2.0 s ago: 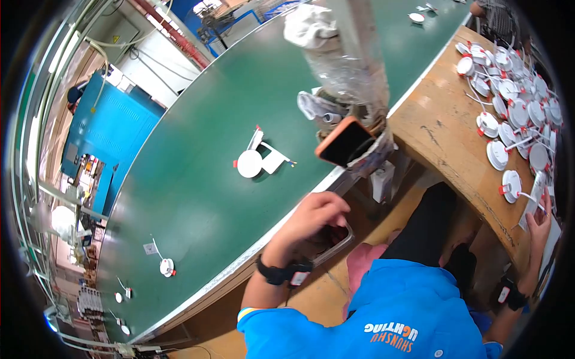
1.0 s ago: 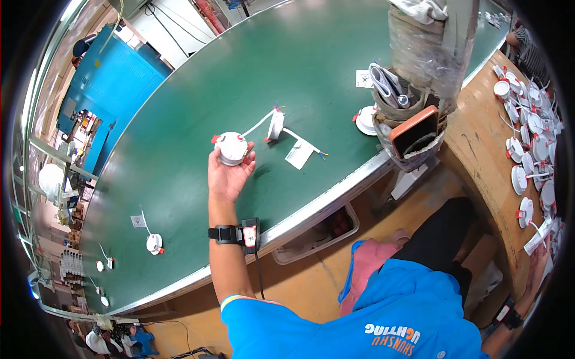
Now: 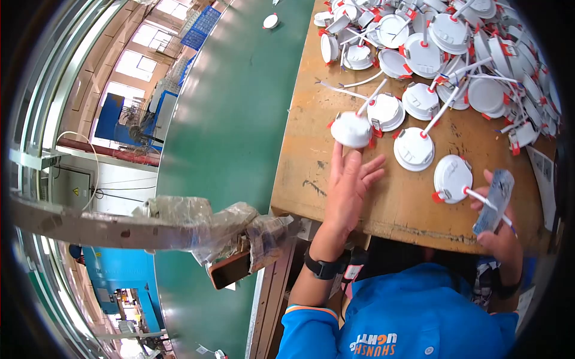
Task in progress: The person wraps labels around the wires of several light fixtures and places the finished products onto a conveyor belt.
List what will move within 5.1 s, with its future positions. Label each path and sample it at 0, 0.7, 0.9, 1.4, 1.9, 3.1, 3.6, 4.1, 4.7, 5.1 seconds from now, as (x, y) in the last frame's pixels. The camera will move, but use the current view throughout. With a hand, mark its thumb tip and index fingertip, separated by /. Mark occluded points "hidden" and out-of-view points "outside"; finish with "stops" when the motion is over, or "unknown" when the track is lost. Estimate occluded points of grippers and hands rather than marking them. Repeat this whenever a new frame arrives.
white round downlight with red clips: (351, 130) (348, 119) stops
white round downlight with red clips and labelled wire: (453, 179) (453, 179) (459, 188) (415, 311) (403, 310) (407, 310) (410, 312) stops
silver printed label: (493, 203) (493, 205) (492, 206) (444, 303) (423, 285) (412, 295) (428, 286) (434, 284) stops
left hand: (352, 154)/(350, 135) (425, 221)/(434, 202) (469, 209)/(476, 191) (419, 323)/(436, 309) (418, 297)/(421, 292) (416, 289)/(422, 280) (420, 297)/(427, 292) (426, 290)/(432, 292) stops
right hand: (483, 238)/(487, 174) (497, 220)/(507, 190) (502, 212)/(505, 208) (453, 306)/(454, 299) (451, 285)/(454, 265) (423, 299)/(426, 294) (438, 287)/(439, 283) (444, 284)/(444, 280) stops

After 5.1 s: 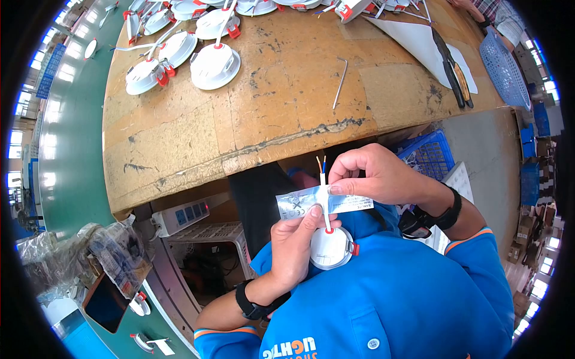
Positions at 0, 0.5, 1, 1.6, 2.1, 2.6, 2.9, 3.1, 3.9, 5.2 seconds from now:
white round downlight with red clips and labelled wire: (331, 248) (332, 247) (332, 248) (333, 248) (342, 251) (347, 227) (342, 215) (338, 207) (329, 202) (328, 202)
silver printed label: (323, 201) (323, 202) (324, 203) (325, 206) (339, 211) (345, 223) (321, 164) (317, 156) (308, 149) (304, 151)
right hand: (335, 193)/(336, 189) (334, 193)/(336, 190) (336, 194)/(335, 190) (350, 165)/(348, 155) (352, 194)/(342, 192) (351, 187)/(344, 176) (378, 160)/(366, 138) (373, 191)/(367, 170) (341, 153)/(337, 157) (336, 152)/(341, 154)

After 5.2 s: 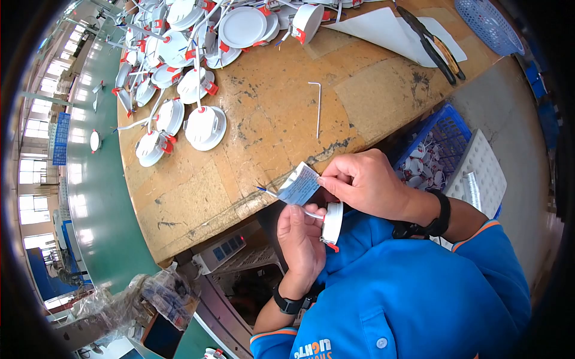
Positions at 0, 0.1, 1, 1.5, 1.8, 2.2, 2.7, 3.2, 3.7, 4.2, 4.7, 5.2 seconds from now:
white round downlight with red clips and labelled wire: (332, 223) (332, 224) (331, 223) (341, 232) (344, 233) (344, 233) (348, 236) (342, 239) (325, 251) (317, 254) (209, 194) (206, 195)
silver printed label: (299, 185) (299, 185) (301, 186) (314, 197) (315, 199) (314, 201) (327, 200) (317, 200) (264, 201) (246, 205) (279, 174) (270, 186)
left hand: (290, 208)/(301, 206) (290, 207)/(302, 206) (290, 209)/(301, 207) (301, 221)/(313, 210) (303, 221)/(315, 210) (303, 220)/(315, 210) (309, 221)/(322, 212) (301, 217)/(316, 211) (268, 215)/(285, 209) (249, 218)/(272, 205) (270, 199)/(269, 198) (264, 209)/(259, 206)
right hand: (326, 181)/(332, 179) (325, 181)/(332, 180) (331, 178)/(341, 178) (330, 209)/(327, 188) (331, 205)/(334, 193) (329, 198)/(329, 191) (346, 159)/(346, 159) (370, 144)/(361, 148) (377, 269)/(376, 271) (341, 218)/(328, 215) (338, 179)/(333, 175) (301, 186)/(294, 179)

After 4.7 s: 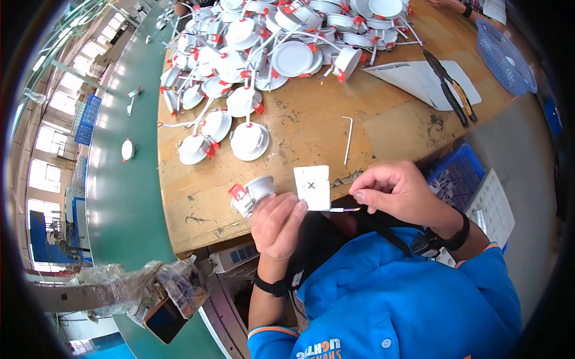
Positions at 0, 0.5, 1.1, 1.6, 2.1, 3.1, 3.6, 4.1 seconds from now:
white round downlight with red clips and labelled wire: (252, 196) (248, 196) (244, 197) (229, 207) (227, 204) (228, 203) (227, 194) (219, 191)
silver printed label: (313, 188) (303, 197) (293, 199) (265, 228) (261, 232) (262, 226) (267, 212) (260, 208)
left hand: (302, 207)/(302, 205) (295, 216)/(293, 211) (290, 215)/(287, 213) (284, 232)/(255, 236) (277, 236)/(265, 239) (276, 232)/(270, 239) (257, 224)/(251, 233) (260, 213)/(257, 219)
right hand: (360, 197)/(355, 194) (330, 199)/(325, 193) (316, 209)/(313, 205) (293, 226)/(294, 224) (289, 231)/(289, 229) (279, 223)/(282, 223) (273, 190)/(276, 189) (266, 213)/(265, 186)

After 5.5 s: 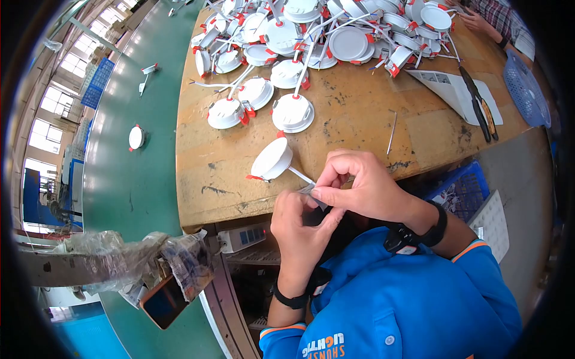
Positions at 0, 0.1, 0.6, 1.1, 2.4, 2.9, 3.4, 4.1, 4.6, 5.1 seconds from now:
white round downlight with red clips and labelled wire: (272, 159) (272, 159) (267, 160) (264, 158) (282, 138) (336, 214) (378, 269) (389, 272) (397, 267) (387, 261)
silver printed label: (312, 193) (312, 193) (309, 195) (311, 183) (309, 179) (310, 155) (368, 218) (376, 224) (379, 225) (382, 214)
left hand: (331, 203)/(309, 210) (329, 201)/(312, 208) (312, 200)/(308, 203) (290, 197)/(297, 204) (264, 196)/(285, 195) (203, 235)/(285, 239) (368, 250)/(370, 231) (381, 249)/(386, 244) (392, 241)/(395, 243) (386, 231)/(387, 233)
right hand: (321, 195)/(324, 193) (321, 194)/(323, 192) (318, 190)/(323, 188) (318, 160)/(322, 165) (313, 153)/(296, 150) (328, 211)/(330, 201) (381, 255)/(373, 251) (414, 232)/(416, 231) (406, 222)/(406, 215) (404, 235)/(407, 233)

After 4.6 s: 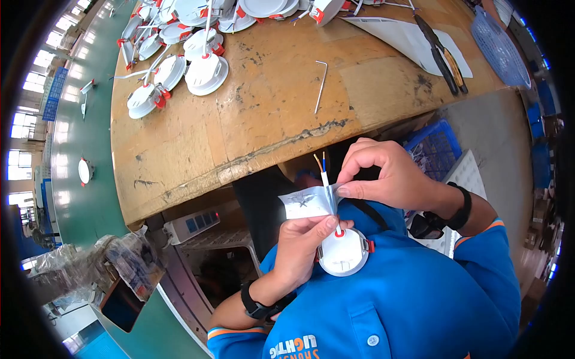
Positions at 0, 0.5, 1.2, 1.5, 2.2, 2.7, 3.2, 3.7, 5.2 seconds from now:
white round downlight with red clips and labelled wire: (343, 252) (333, 243) (338, 247) (338, 247) (336, 245) (337, 245) (337, 245) (338, 245) (350, 219)
silver printed label: (312, 201) (318, 187) (331, 216) (331, 204) (328, 200) (327, 200) (327, 200) (328, 200) (346, 198)
left hand: (332, 220)/(338, 221) (328, 206)/(330, 209) (330, 217)/(328, 201) (338, 224)/(335, 206) (319, 210)/(332, 203) (319, 208)/(329, 202) (317, 207)/(329, 199) (315, 206)/(331, 203) (328, 195)/(336, 179)
right hand: (345, 197)/(345, 187) (348, 212)/(351, 210) (345, 210)/(343, 208) (345, 198)/(346, 197) (342, 195)/(341, 193) (340, 194)/(340, 191) (341, 195)/(341, 191) (340, 193)/(340, 190) (344, 162)/(347, 158)

